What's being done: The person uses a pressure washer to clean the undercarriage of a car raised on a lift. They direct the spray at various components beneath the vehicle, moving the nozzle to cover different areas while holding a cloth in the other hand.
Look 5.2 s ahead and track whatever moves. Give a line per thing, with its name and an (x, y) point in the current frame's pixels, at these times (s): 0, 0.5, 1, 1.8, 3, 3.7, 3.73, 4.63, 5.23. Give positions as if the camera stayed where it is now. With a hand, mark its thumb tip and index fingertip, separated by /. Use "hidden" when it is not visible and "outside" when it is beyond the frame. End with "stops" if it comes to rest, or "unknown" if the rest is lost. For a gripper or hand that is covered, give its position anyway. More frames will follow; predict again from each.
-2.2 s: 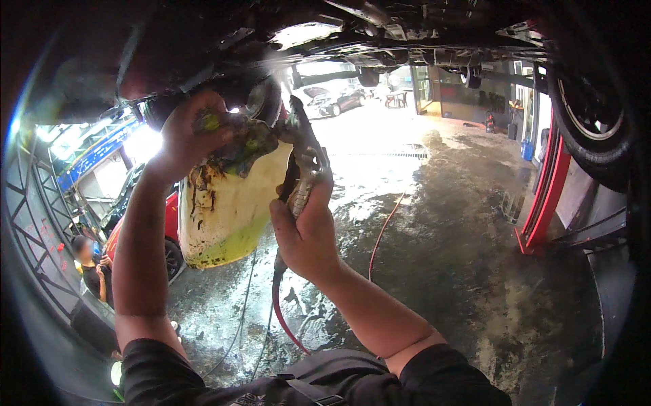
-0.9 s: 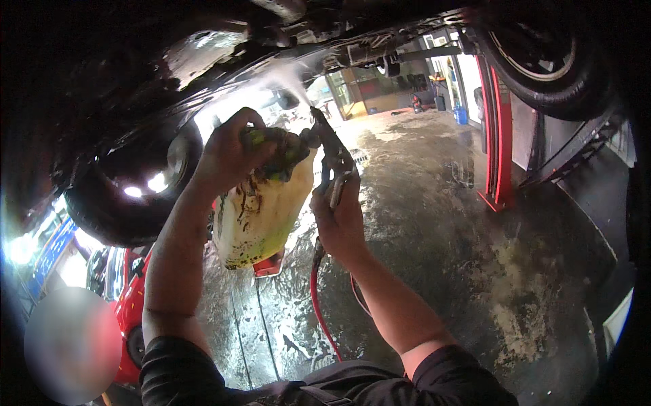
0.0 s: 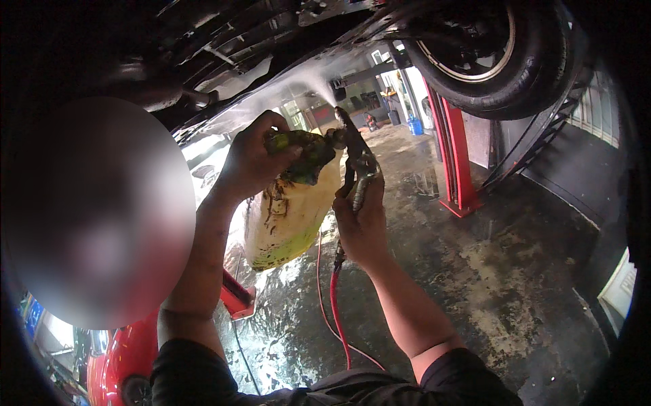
metal spray gun: (360, 160) (358, 154) (375, 162) (352, 235) hidden (313, 390) (311, 385) (292, 367) (276, 371)
stained plastic jug with colorful rag: (291, 198) (283, 205) (291, 211) (216, 288) hidden outside outside (251, 372) (213, 372)
red air hose: (337, 317) (359, 320) (356, 341) outside hidden outside outside outside outside
left hand: (295, 150)/(282, 133) (268, 164)/(250, 142) (284, 162)/(266, 134) (200, 219)/(181, 174) unknown
right hand: (340, 200)/(370, 160) (344, 207)/(373, 153) (353, 219)/(384, 167) (302, 305)/(361, 243) unknown

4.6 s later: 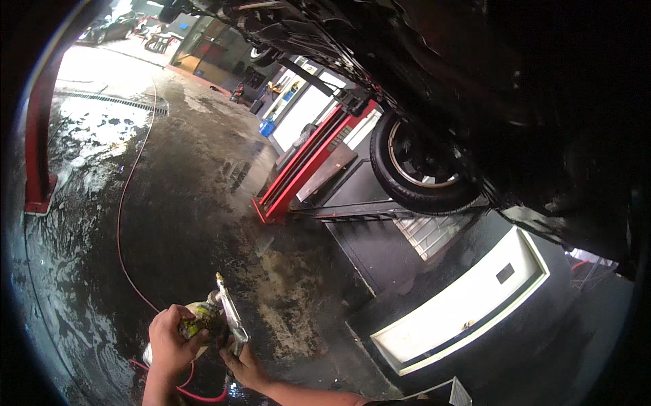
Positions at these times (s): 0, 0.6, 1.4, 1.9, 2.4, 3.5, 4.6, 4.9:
metal spray gun: (233, 320) (271, 320) (441, 378) outside hidden hidden hidden hidden
stained plastic jug with colorful rag: (195, 330) (211, 341) outside hidden hidden hidden hidden hidden
red air hose: (205, 398) outside outside hidden hidden hidden hidden hidden
left hand: (200, 336)/(185, 320) (226, 339)/(203, 319) outside unknown
right hand: (222, 349)/(226, 336) (246, 357)/(249, 351) outside/(371, 377) unknown

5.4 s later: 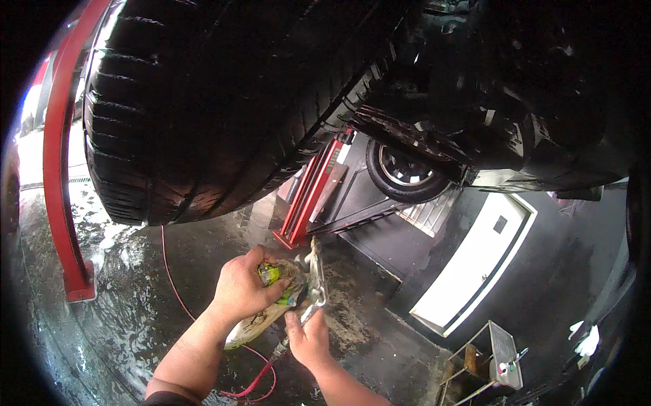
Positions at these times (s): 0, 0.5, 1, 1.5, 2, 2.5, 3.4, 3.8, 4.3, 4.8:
metal spray gun: (316, 283) (313, 289) (338, 312) (266, 370) (124, 324) (123, 240) (177, 206) (210, 200) (222, 192) (219, 177)
stained plastic jug with colorful rag: (267, 304) (267, 311) (301, 354) (235, 405) (79, 334) (88, 233) (163, 184) (199, 181) (216, 176) (218, 160)
red air hose: (254, 383) (261, 386) outside outside (123, 400) (99, 289) (149, 214) (188, 204) (199, 193) (196, 176)
left hand: (283, 283)/(268, 263) (280, 290)/(265, 271) (309, 334)/(291, 314) (242, 405)/(223, 386) (88, 343)/(79, 327) (93, 243)/(91, 231) (159, 189)/(163, 182) (196, 184)/(200, 179) (216, 177)/(221, 173) (220, 160)/(226, 159)
right hand: (287, 315)/(304, 305) (284, 320)/(303, 312) (312, 353)/(327, 332) outside/(265, 390) (120, 360)/(126, 351) (109, 263)/(115, 260) (161, 209)/(165, 212) (196, 203)/(202, 202) (211, 191)/(219, 193) (211, 174)/(215, 180)

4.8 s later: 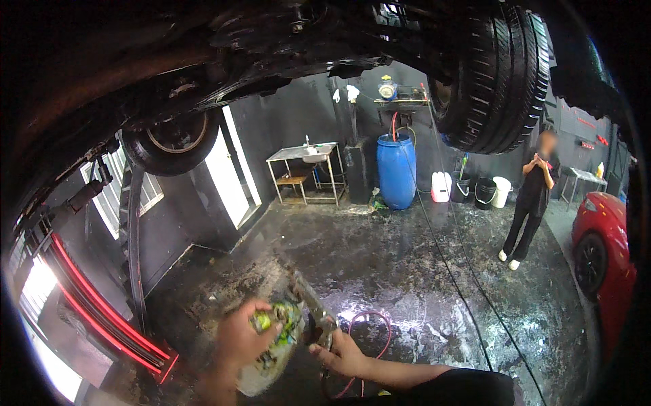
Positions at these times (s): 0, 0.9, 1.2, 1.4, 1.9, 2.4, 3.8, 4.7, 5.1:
metal spray gun: (317, 312) (376, 121) (350, 113) (400, 123) (425, 119) (418, 122) (153, 163) (130, 130) (143, 122)
stained plastic jug with colorful rag: (271, 343) (289, 189) (262, 194) (302, 183) (356, 172) (357, 171) (139, 210) (125, 182) (144, 178)
red air hose: (331, 394) (386, 360) (377, 374) (381, 366) (407, 300) (402, 283) (179, 289) (147, 253) (151, 249)
left hand: (279, 327)/(265, 310) (287, 106)/(275, 87) (253, 101)/(243, 85) (316, 105)/(302, 84) (375, 105)/(360, 92) (377, 114)/(362, 106) (128, 166)/(126, 161) (111, 131)/(117, 123) (129, 122)/(136, 115)
right hand: (311, 349)/(319, 327) (346, 190)/(395, 124) (319, 185)/(374, 112) (362, 190)/(413, 127) (407, 154)/(419, 130) (405, 152)/(414, 131) (146, 187)/(159, 161) (118, 151)/(142, 126) (128, 143)/(157, 119)

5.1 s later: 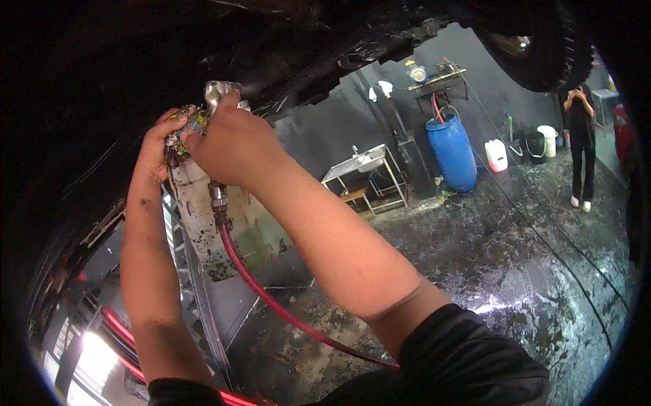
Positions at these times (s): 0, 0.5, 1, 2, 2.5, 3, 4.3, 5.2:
metal spray gun: (219, 98) (245, 83) (264, 199) (368, 298) (381, 260) (370, 256) (376, 258) (235, 154)
stained plastic jug with colorful rag: (226, 205) (249, 188) (258, 251) (334, 310) (349, 274) (339, 265) (327, 264) (263, 185)
red air hose: (287, 316) (303, 306) (331, 340) hidden hidden hidden hidden (259, 265)
left hand: (182, 118)/(191, 110) (212, 100)/(218, 93) (225, 212)/(216, 203) (332, 311)/(326, 303) (349, 276)/(343, 268) (339, 265)/(336, 257) (327, 261)/(329, 252) (239, 150)/(241, 140)
right hand: (194, 137)/(243, 95) (217, 128)/(273, 79) (265, 239)/(279, 178) (365, 320)/(372, 309) (378, 283)/(382, 278) (363, 275)/(372, 266) (364, 282)/(378, 265) (242, 184)/(244, 141)

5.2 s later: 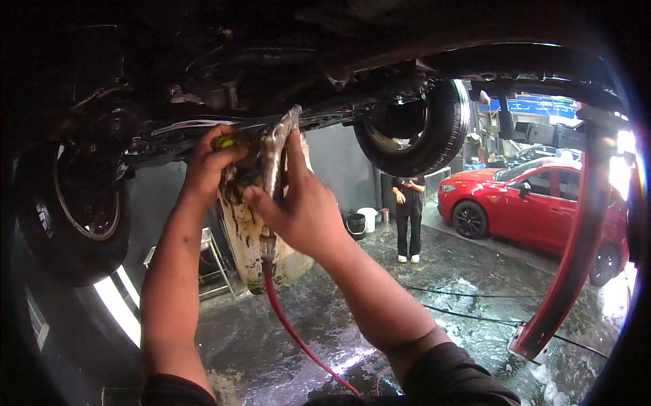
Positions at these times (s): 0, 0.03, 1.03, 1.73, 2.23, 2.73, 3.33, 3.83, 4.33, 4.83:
metal spray gun: (275, 147) (274, 145) (238, 102) (300, 112) (335, 109) (375, 104) (441, 94) (463, 98) (487, 100) (487, 103)
stained plastic jug with colorful rag: (259, 215) (257, 217) (258, 215) (256, 200) (276, 193) (309, 176) (373, 164) (404, 164) (418, 155) (407, 158)
red air hose: (295, 336) (294, 339) (277, 339) (316, 324) (337, 318) (383, 293) (445, 281) (468, 274) (490, 263) (487, 262)
left hand: (243, 149)/(243, 139) (241, 145)/(242, 136) (206, 113)/(218, 104) (242, 99)/(241, 94) (282, 102)/(280, 97) (315, 88)/(313, 84) (395, 68)/(388, 67) (427, 69)/(419, 67) (451, 60)/(437, 61) (442, 60)/(430, 63)
right hand: (255, 200)/(309, 138) (252, 195)/(307, 133) (206, 154)/(273, 95) (256, 157)/(319, 112) (303, 152)/(353, 120) (353, 136)/(382, 113) (429, 117)/(437, 106) (460, 116)/(455, 107) (490, 118)/(473, 110) (490, 122)/(474, 110)

